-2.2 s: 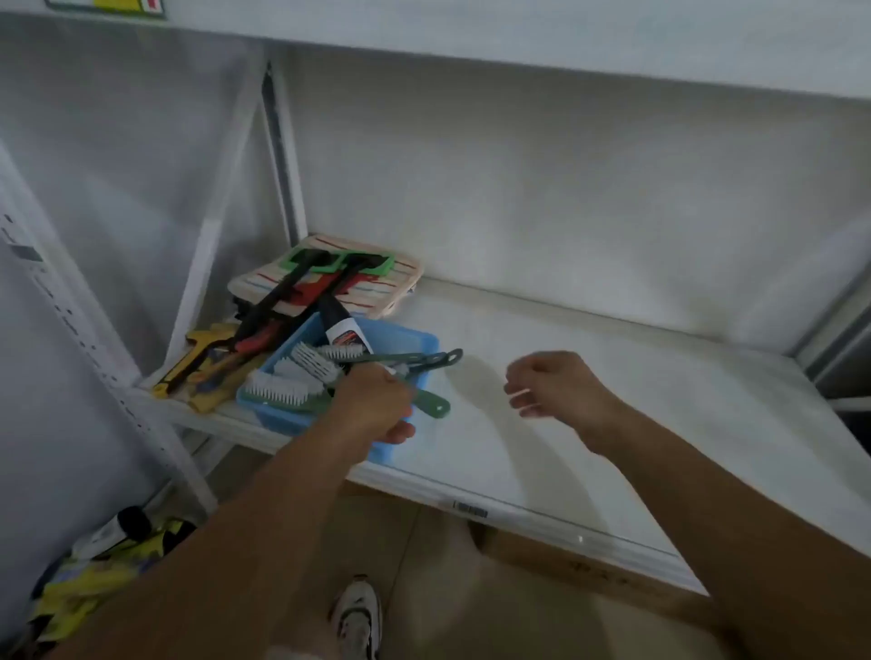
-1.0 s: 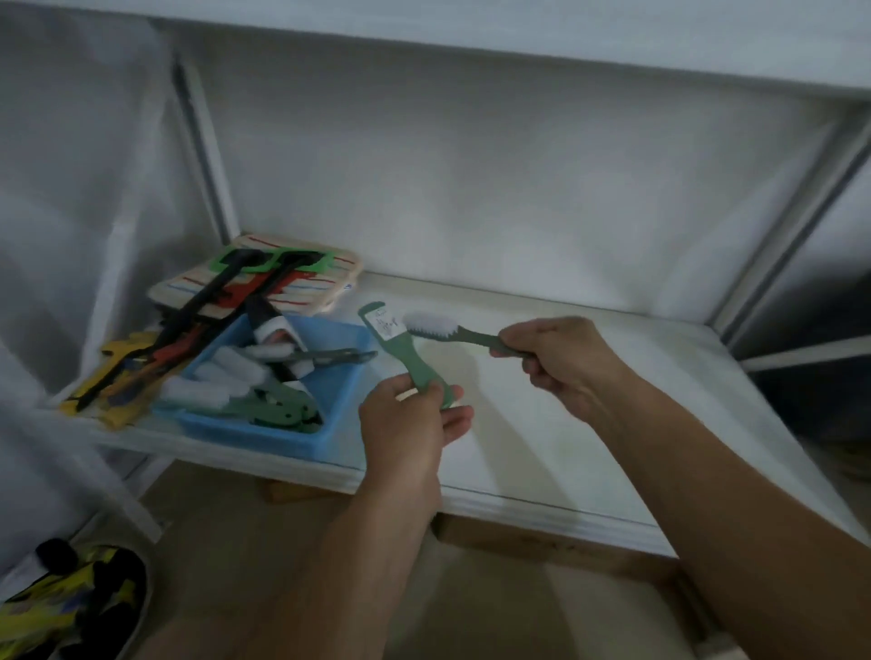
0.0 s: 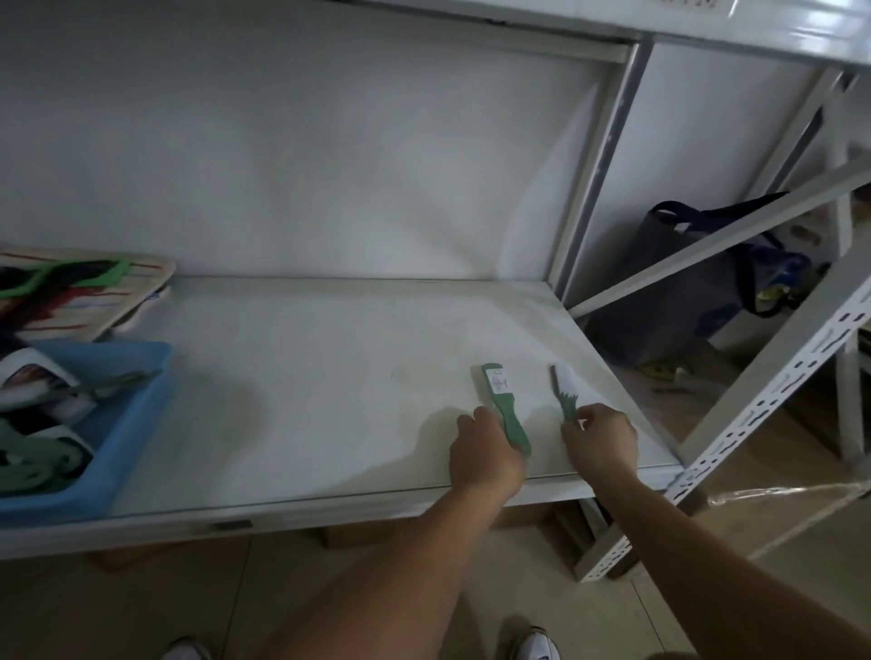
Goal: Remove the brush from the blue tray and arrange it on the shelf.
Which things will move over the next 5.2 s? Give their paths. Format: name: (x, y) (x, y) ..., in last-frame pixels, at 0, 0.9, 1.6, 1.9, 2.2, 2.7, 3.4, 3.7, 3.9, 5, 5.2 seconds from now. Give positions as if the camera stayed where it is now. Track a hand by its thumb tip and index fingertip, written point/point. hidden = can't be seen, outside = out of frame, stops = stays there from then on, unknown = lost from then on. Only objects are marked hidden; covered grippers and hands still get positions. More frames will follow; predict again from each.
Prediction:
large green brush: (505, 406) hidden (487, 422) stops
dark green brush: (565, 397) (495, 414) stops
dark green brush: (52, 395) (52, 395) (49, 394) (68, 391) (55, 344) (461, 319) (520, 354) (523, 367) stops
small green brush: outside outside outside outside outside (336, 376) (470, 372) stops
small green brush: outside outside outside outside outside outside outside outside outside outside (55, 323)
gray-blue brush: (92, 397) (92, 397) (92, 397) (92, 397) (92, 397) (92, 397) (92, 397) (92, 397) (92, 397) (120, 372) (186, 344)
left hand: (519, 440)/(494, 426) (477, 445)/(479, 450) (12, 422)/outside (67, 419)/(25, 421) outside (311, 372)/(320, 357) (434, 410)/(451, 400) (162, 418)/(177, 412) outside/(26, 432) outside outside/(7, 280)
right hand: (567, 425)/(575, 417) (473, 380)/(457, 378) (110, 371)/(133, 357) (112, 384)/(134, 374) (115, 349)/(127, 372) (484, 325)/(477, 338) (524, 393)/(506, 369) (291, 370)/(286, 360) (129, 388)/(139, 398) (144, 373)/(160, 377) (213, 352)/(212, 355)

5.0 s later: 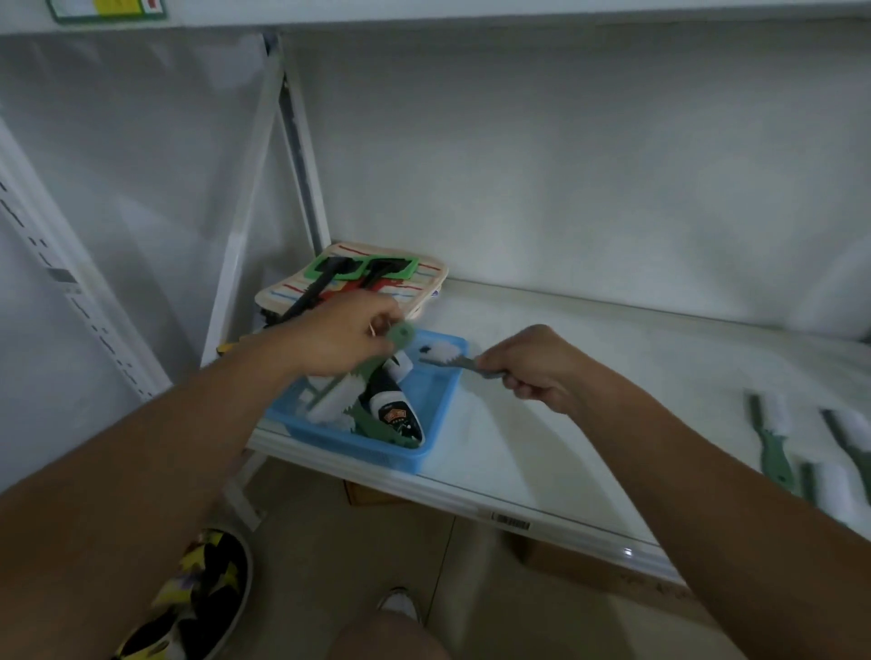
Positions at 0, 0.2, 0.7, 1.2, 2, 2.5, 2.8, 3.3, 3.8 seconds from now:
small green brush: (359, 373) (428, 312) (650, 410) (752, 420) (744, 422) stops
gray-blue brush: (460, 361) (513, 347) (812, 396) outside hidden hidden hidden outside outside
small green brush: hidden (337, 420) (337, 420) hidden hidden (341, 420) (347, 417) (390, 354) (680, 442)
small green brush: (374, 425) (374, 425) (374, 425) hidden hidden (351, 402) (362, 392) (407, 340) (811, 414)
left hand: (400, 346)/(403, 339) (410, 291)/(427, 277) (647, 430)/(642, 427) (762, 447)/(764, 438) (397, 370)/(405, 375) (322, 415)/(333, 401) (333, 404)/(325, 379) (406, 362)/(408, 364) (695, 454)/(695, 452)
right hand: (478, 365)/(484, 371) (537, 360)/(533, 362) (845, 436)/(838, 425) outside (509, 383)/(501, 379) (371, 426)/(383, 411) (377, 426)/(382, 410) (410, 361)/(405, 385) (821, 448)/(801, 450)

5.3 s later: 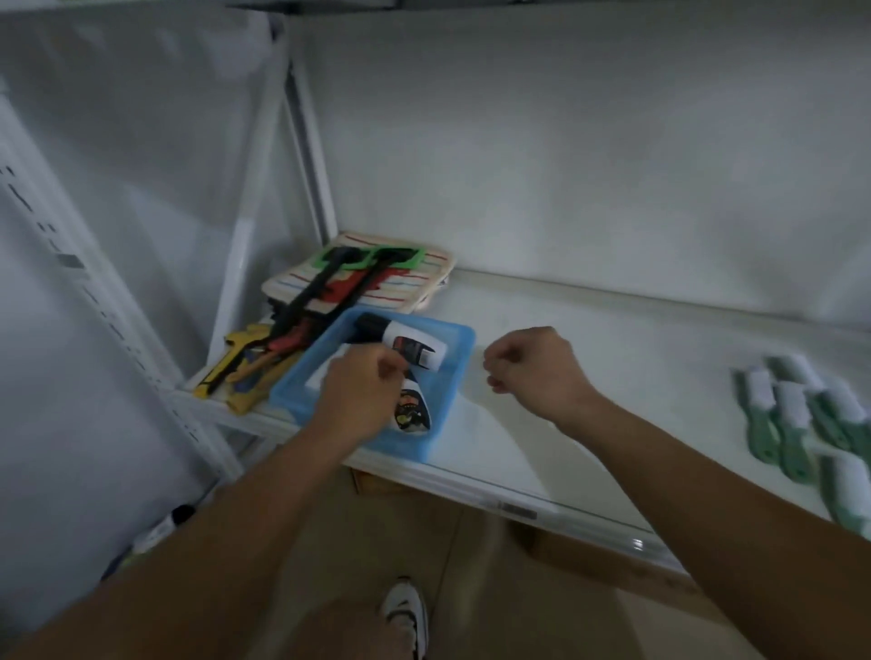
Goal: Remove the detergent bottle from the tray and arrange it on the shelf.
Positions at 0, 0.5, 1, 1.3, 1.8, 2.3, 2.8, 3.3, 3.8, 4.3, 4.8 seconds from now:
white bottle with black cap: (410, 404) (402, 412) (413, 360) (512, 326) (744, 397) (757, 424) (742, 430) stops
yellow and black tube: hidden hidden (385, 351) (390, 302) (647, 382) (672, 407) (680, 417) stops
white bottle with black cap: (404, 340) (404, 340) (404, 340) (404, 340) (404, 340) (404, 340) (404, 340) (404, 340) (386, 332) (585, 256) (773, 299)
white bottle with black cap: (327, 370) (327, 370) (327, 370) (327, 370) (327, 370) (327, 370) (327, 370) (327, 370) (356, 364) (460, 290) (632, 316)
left hand: (397, 368)/(407, 368) (370, 383)/(367, 373) (377, 385)/(368, 385) (424, 301)/(410, 306) (673, 393)/(654, 390) (686, 436)/(671, 416) (659, 448)/(653, 403) (352, 347)/(341, 342) (356, 366)/(352, 366) (468, 315)/(471, 288) (649, 335)/(638, 307)
right hand: (499, 366)/(487, 370) (381, 404)/(391, 392) (392, 368)/(409, 352) (509, 334)/(500, 316) (739, 418)/(730, 381) (753, 451)/(744, 410) (806, 462)/(778, 386) (453, 335)/(450, 316) (395, 348)/(413, 331) (578, 264)/(553, 261) (745, 320)/(742, 314)

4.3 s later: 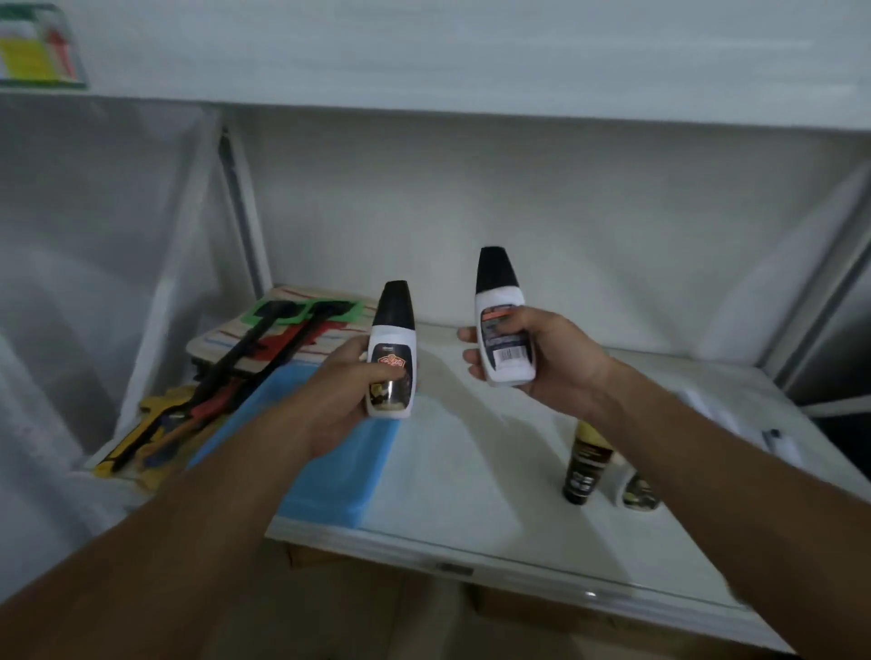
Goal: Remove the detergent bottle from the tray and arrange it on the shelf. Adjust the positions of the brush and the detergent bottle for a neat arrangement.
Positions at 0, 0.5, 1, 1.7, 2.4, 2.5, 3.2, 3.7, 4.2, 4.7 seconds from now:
large green brush: (747, 534) (747, 534) (747, 534) (765, 527) (752, 518) (752, 518) (752, 518) (749, 511) (751, 534) (751, 534)
dark green brush: (847, 511) (847, 511) (870, 524) outside outside outside outside outside stops
dark green brush: (775, 470) (775, 470) (775, 470) (775, 470) (807, 473) (819, 479) outside outside stops
small green brush: (698, 460) (698, 460) (698, 460) (698, 460) (698, 460) (698, 460) (698, 460) (698, 460) (698, 460) (710, 428)
small green brush: (670, 450) (670, 450) (670, 450) (670, 450) (670, 450) (670, 450) (670, 450) (670, 450) (670, 450) (678, 424)
gray-blue brush: (791, 464) (791, 464) (791, 464) (791, 464) (817, 475) (830, 485) outside outside outside outside
white bottle with black cap: (502, 320) (664, 348) (617, 386) stops
white bottle with black cap: (392, 351) (553, 366) (557, 382) stops
left hand: (400, 375)/(403, 348) (569, 383)/(558, 357) (544, 406)/(535, 362) (788, 565)/(749, 526) (869, 566)/(834, 532) (870, 577)/(846, 553) outside (776, 574)/(783, 540) (767, 485)/(761, 477) (729, 463)/(725, 449)
right hand: (497, 327)/(476, 323) (645, 366)/(643, 361) (669, 426)/(634, 390) (856, 556)/outside outside outside outside outside/(842, 556) (831, 570)/(809, 572) (754, 440)/(769, 442)

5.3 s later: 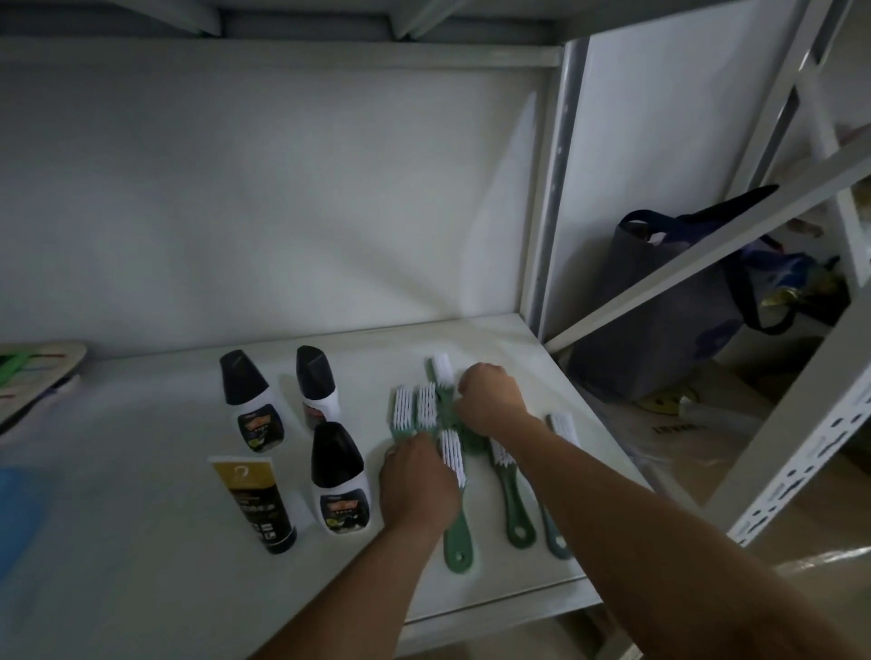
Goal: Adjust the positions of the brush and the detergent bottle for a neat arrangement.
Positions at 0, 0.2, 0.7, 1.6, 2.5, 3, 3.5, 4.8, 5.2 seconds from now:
large green brush: (456, 504) (456, 504) (467, 562) (466, 548) stops
small green brush: (426, 415) (434, 412) (438, 418) (450, 385) (453, 391) (452, 384) (445, 385) (444, 396) (444, 396)
small green brush: (401, 416) (405, 416) (407, 416) (407, 416) (421, 396) (426, 391) (414, 394) (412, 399) (415, 409)
small green brush: (444, 385) (444, 385) (444, 385) (444, 385) (480, 380) (478, 369) (475, 368) (480, 392) (480, 392)
small green brush: (468, 419) (470, 383) (473, 392) (518, 380) (520, 381) (520, 381) (520, 381) (513, 379) (514, 389)
left hand: (432, 460)/(440, 463) (438, 450)/(444, 459) (469, 453)/(465, 451) (501, 419)/(493, 406) (454, 429)/(455, 446) (458, 438)/(460, 454) (444, 435)/(443, 446) (450, 435)/(457, 428) (487, 480)/(472, 447)
right hand: (470, 401)/(470, 402) (481, 416)/(474, 407) (500, 460)/(505, 458) (531, 420)/(545, 428) (472, 427)/(472, 425) (471, 409)/(473, 404) (460, 410)/(460, 414) (530, 405)/(534, 405) (531, 430)/(534, 425)

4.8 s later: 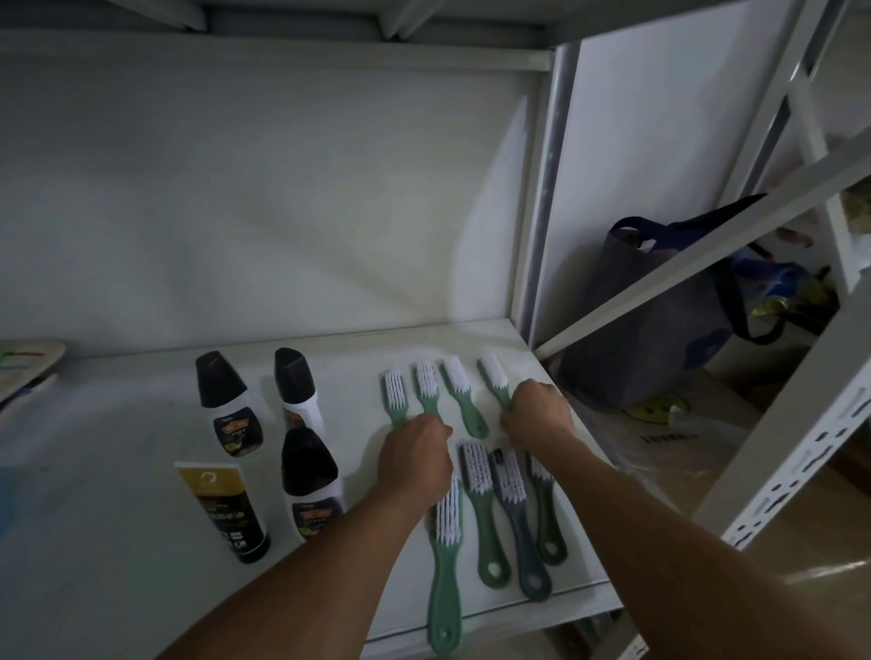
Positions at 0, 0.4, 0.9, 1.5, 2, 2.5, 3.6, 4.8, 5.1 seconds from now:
large green brush: (445, 558) (445, 558) (431, 553) (427, 530) (422, 517) (423, 520) (418, 577) stops
dark green brush: (546, 504) (546, 504) (546, 504) (546, 504) (546, 504) (563, 505) (552, 498) (526, 520) (526, 520)
dark green brush: (485, 512) (485, 512) (468, 494) (462, 545) stops
gray-blue brush: (519, 521) (519, 521) (499, 479) (500, 489) (500, 489) (506, 534) (505, 503) (474, 498) (474, 498)
white bottle with black cap: (313, 484) (313, 484) (313, 484) (313, 484) (313, 484) (313, 484) (313, 484) (334, 491) (334, 492)
yellow and black tube: (226, 509) (226, 509) (226, 509) (226, 509) (226, 509) (226, 509) (226, 509) (251, 514) (250, 515)
left hand: (433, 442)/(441, 435) (467, 490)/(453, 455) (427, 504)/(411, 474) (436, 529)/(418, 480) (456, 565)/(442, 523) (467, 578)/(451, 538) (562, 593)/(553, 563) (263, 560)/(258, 519) (264, 568)/(262, 514)
right hand: (516, 413)/(520, 412) (515, 439)/(518, 433) (476, 530)/(474, 523) (485, 525)/(487, 520) (510, 527)/(496, 517) (554, 518)/(547, 500) (561, 521)/(552, 523) (335, 550)/(328, 510) (346, 549)/(330, 510)

